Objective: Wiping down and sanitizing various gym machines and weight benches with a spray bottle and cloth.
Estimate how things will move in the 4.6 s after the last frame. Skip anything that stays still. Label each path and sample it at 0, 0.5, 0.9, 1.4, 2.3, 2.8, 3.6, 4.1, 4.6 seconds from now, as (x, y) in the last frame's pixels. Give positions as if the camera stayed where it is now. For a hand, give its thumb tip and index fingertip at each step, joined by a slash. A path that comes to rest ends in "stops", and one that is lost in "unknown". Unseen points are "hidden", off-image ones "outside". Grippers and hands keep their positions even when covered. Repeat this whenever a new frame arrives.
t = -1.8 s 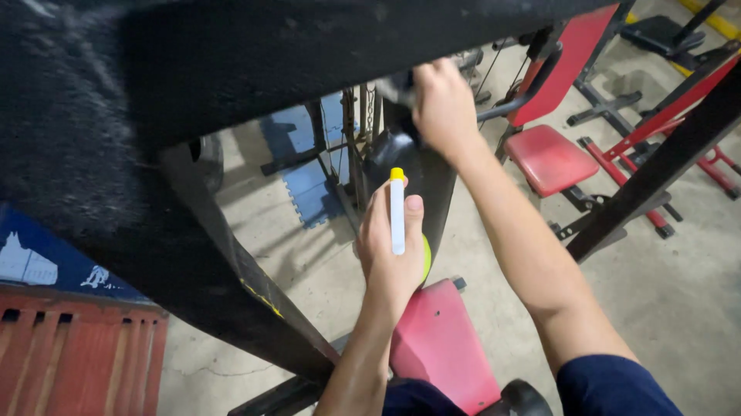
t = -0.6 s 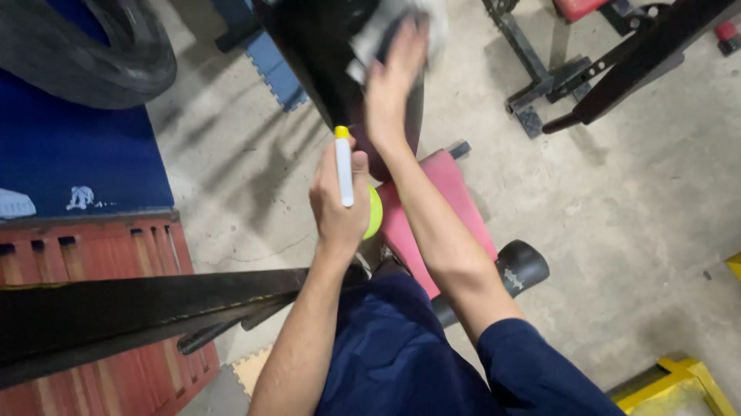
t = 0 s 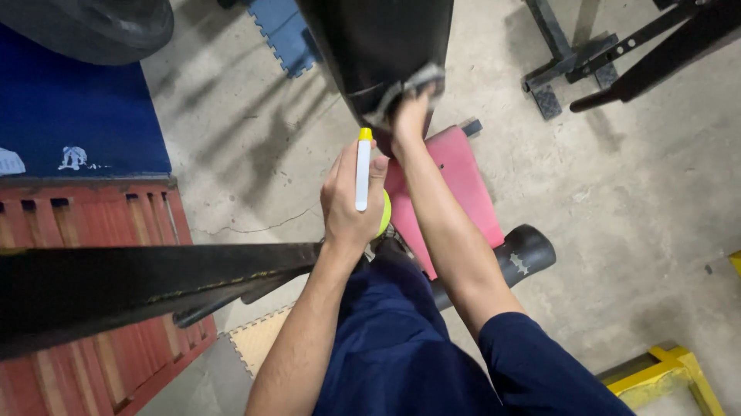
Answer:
green spray bottle with white and yellow nozzle: (367, 185) (359, 207) (361, 228) (380, 204) (392, 192) (389, 240) (380, 265) (394, 237) (389, 232)
gray and dark blue cleaning cloth: (405, 95) (383, 105) (391, 82) (412, 128) (400, 146) (462, 170) (467, 231) (441, 182) (425, 213)
left hand: (383, 156)/(369, 141) (371, 185)/(359, 167) (373, 207)/(363, 190) (397, 191)/(385, 176) (406, 180)/(396, 168) (406, 218)/(399, 219) (392, 254)/(389, 241) (401, 229)/(399, 218) (397, 221)/(391, 212)
right hand: (409, 90)/(432, 80) (366, 120)/(387, 94) (373, 105)/(386, 82) (408, 126)/(432, 119) (408, 142)/(402, 138) (457, 171)/(467, 159) (462, 246)/(476, 234) (421, 186)/(424, 167) (404, 228)/(401, 211)

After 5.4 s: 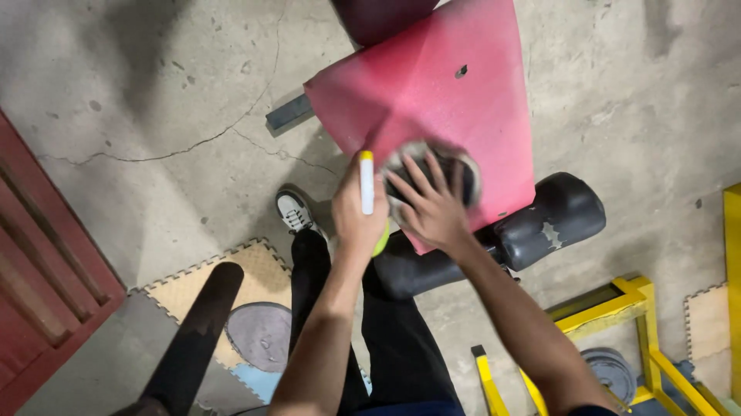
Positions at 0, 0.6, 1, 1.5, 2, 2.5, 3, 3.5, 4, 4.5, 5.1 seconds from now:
green spray bottle with white and yellow nozzle: (370, 199) (403, 211) (404, 205) (348, 255) (359, 289) (400, 316) (410, 306) (411, 331) (391, 339) (359, 345) (377, 340)
gray and dark blue cleaning cloth: (431, 183) (483, 95) (480, 109) (413, 222) (389, 171) (501, 171) (468, 207) (456, 233) (418, 275) (403, 283) (409, 277)
left hand: (378, 178)/(367, 153) (409, 182)/(376, 150) (409, 186)/(376, 150) (348, 242)/(342, 209) (362, 278)/(364, 263) (410, 310)/(415, 293) (413, 294)/(412, 271) (412, 319)/(411, 309) (392, 335)/(389, 316) (361, 344)/(355, 324) (377, 340)/(376, 318)
right hand: (403, 202)/(394, 168) (455, 101)/(468, 62) (454, 120)/(452, 80) (395, 241)/(387, 214) (355, 188)/(358, 159) (509, 158)/(532, 145) (444, 218)/(461, 190) (441, 252)/(445, 227) (405, 292)/(403, 273) (381, 298)/(378, 279) (393, 291)/(399, 277)

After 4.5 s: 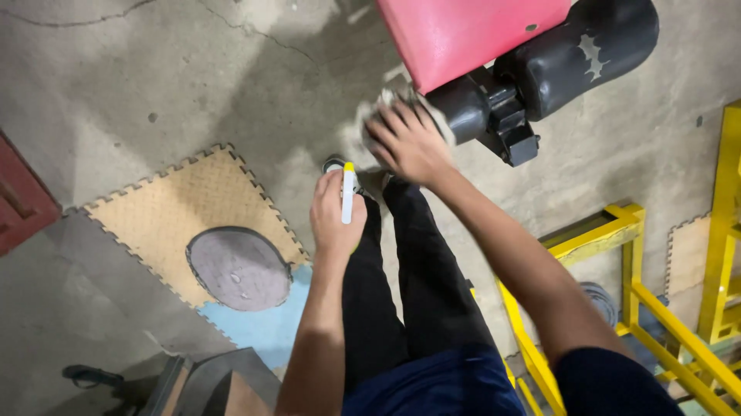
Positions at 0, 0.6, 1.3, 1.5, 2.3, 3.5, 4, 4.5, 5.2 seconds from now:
green spray bottle with white and yellow nozzle: (347, 198) (371, 189) (529, 150) (556, 125) (543, 112) (519, 110) (512, 106) (535, 93) (538, 103)
gray and dark blue cleaning cloth: (403, 125) (407, 134) (686, 15) (651, 28) (571, 56) (611, 5) (649, 21) outside outside
left hand: (351, 196)/(342, 171) (371, 188)/(370, 161) (537, 131)/(538, 127) (564, 111)/(567, 85) (541, 108)/(543, 48) (535, 97)/(545, 40) (537, 88)/(537, 42) (533, 59)/(514, 35) (540, 79)/(526, 66)
right hand: (374, 148)/(371, 122) (387, 156)/(396, 131) (672, 38)/outside (656, 30)/outside (539, 92)/(555, 60) outside (607, 46)/(646, 8) (537, 43)/(527, 2) outside

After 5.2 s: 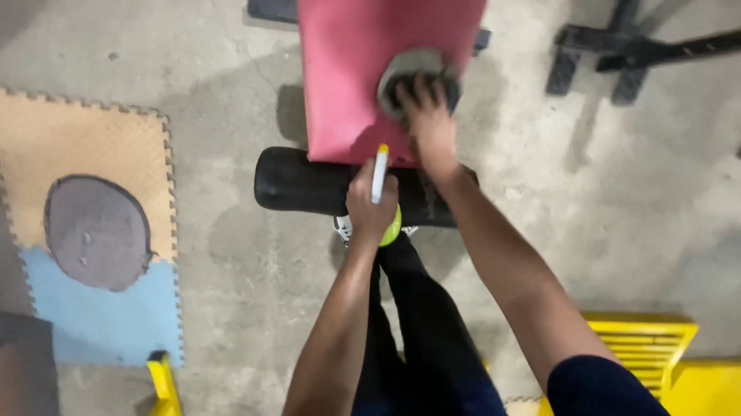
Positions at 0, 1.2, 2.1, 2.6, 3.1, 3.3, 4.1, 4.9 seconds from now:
green spray bottle with white and yellow nozzle: (383, 194) (605, 327) hidden hidden hidden hidden hidden outside
gray and dark blue cleaning cloth: (418, 86) (672, 223) outside outside hidden hidden hidden outside
left hand: (389, 178)/(385, 164) (676, 297)/(686, 243) unknown
right hand: (418, 121)/(400, 85) (675, 229)/(694, 191) outside outside unknown

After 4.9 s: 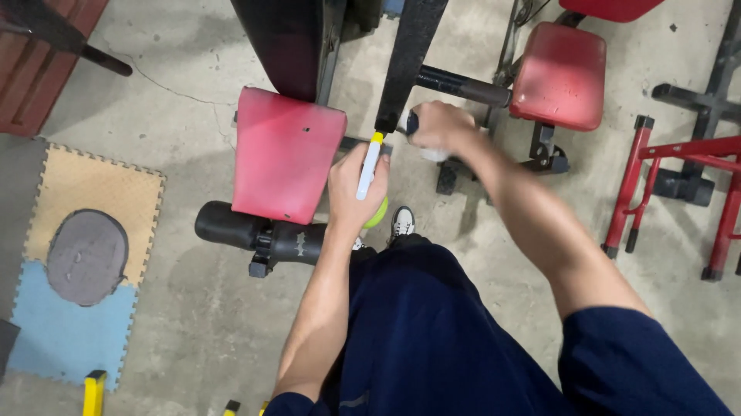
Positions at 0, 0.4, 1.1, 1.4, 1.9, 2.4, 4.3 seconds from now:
green spray bottle with white and yellow nozzle: (372, 179) (356, 180) (316, 217) (307, 214) (344, 191) (372, 168) (367, 115)
gray and dark blue cleaning cloth: (426, 134) (426, 140) (393, 133) (387, 135) (412, 150) (457, 128) outside
left hand: (383, 157)/(377, 159) (366, 158)/(365, 148) (323, 196)/(324, 192) (316, 195)/(318, 186) (357, 173)/(357, 170) (386, 140)/(385, 139) (388, 77)/(384, 48)
right hand: (410, 147)/(413, 135) (423, 158)/(405, 132) (394, 150)/(382, 128) (396, 153)/(383, 132) (425, 177)/(409, 147) (483, 155)/(466, 117) outside

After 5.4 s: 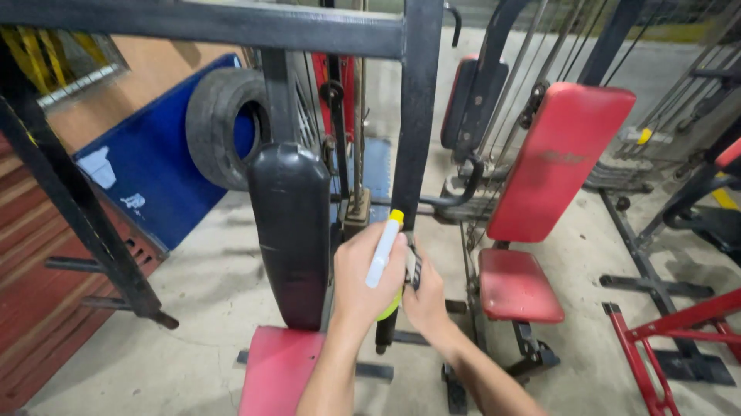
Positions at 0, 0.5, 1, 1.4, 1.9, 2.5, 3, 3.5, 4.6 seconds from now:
green spray bottle with white and yellow nozzle: (386, 261) (394, 294) (424, 336) (459, 348) (467, 365) (508, 314) (509, 258) (478, 236) (440, 233)
gray and dark blue cleaning cloth: (413, 266) (424, 174) (408, 286) (427, 300) (416, 304) (493, 285) (533, 249) (511, 232) (411, 199)
left hand: (399, 236)/(398, 227) (404, 269)/(401, 261) (426, 311)/(418, 305) (458, 326)/(452, 324) (467, 342)/(463, 344) (509, 286)/(503, 287) (503, 233)/(501, 239) (476, 216)/(473, 219) (435, 217)/(428, 218)
right hand: (411, 273)/(414, 237) (421, 190)/(442, 140) (417, 316)/(413, 261) (441, 313)/(444, 304) (436, 313)/(425, 291) (499, 291)/(485, 273) (530, 252)/(524, 241) (510, 235)/(503, 228) (408, 207)/(418, 205)

